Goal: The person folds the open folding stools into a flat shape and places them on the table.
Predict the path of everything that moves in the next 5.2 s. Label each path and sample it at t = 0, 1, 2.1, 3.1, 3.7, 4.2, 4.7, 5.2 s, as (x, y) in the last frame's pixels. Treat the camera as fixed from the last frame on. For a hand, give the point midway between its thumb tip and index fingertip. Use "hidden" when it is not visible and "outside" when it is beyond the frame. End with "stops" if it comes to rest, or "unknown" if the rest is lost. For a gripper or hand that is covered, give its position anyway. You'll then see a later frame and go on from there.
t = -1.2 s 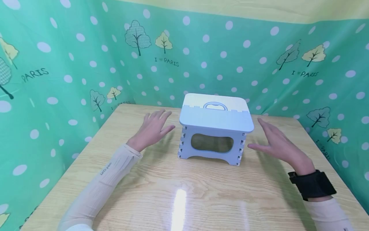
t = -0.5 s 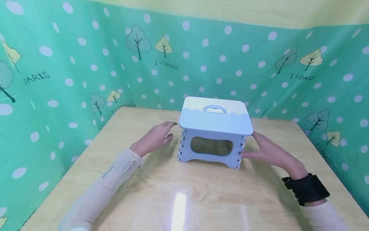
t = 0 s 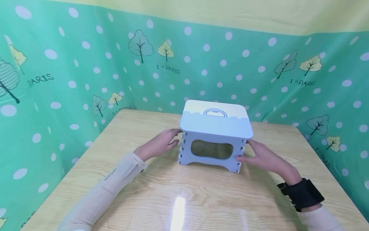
left hand: (178, 136) (181, 144) (185, 148) stops
right hand: (237, 145) (232, 151) (232, 157) (232, 155) stops

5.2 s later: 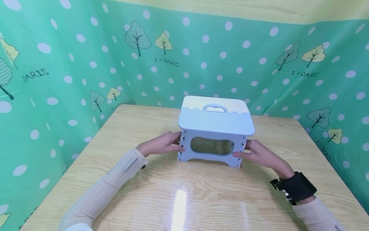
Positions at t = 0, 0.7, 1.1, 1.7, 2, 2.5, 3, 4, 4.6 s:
left hand: (185, 144) (185, 145) (185, 146) (185, 146) (184, 144) (190, 144) stops

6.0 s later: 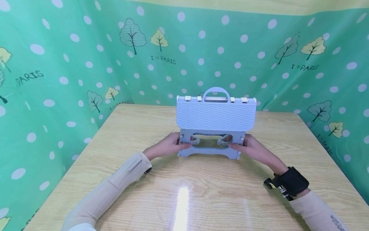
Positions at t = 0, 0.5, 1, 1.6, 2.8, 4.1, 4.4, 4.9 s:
left hand: (190, 144) (190, 145) (190, 146) (190, 147) (190, 147) (185, 131) stops
right hand: (228, 144) (228, 145) (229, 146) (229, 147) (230, 147) (240, 130) stops

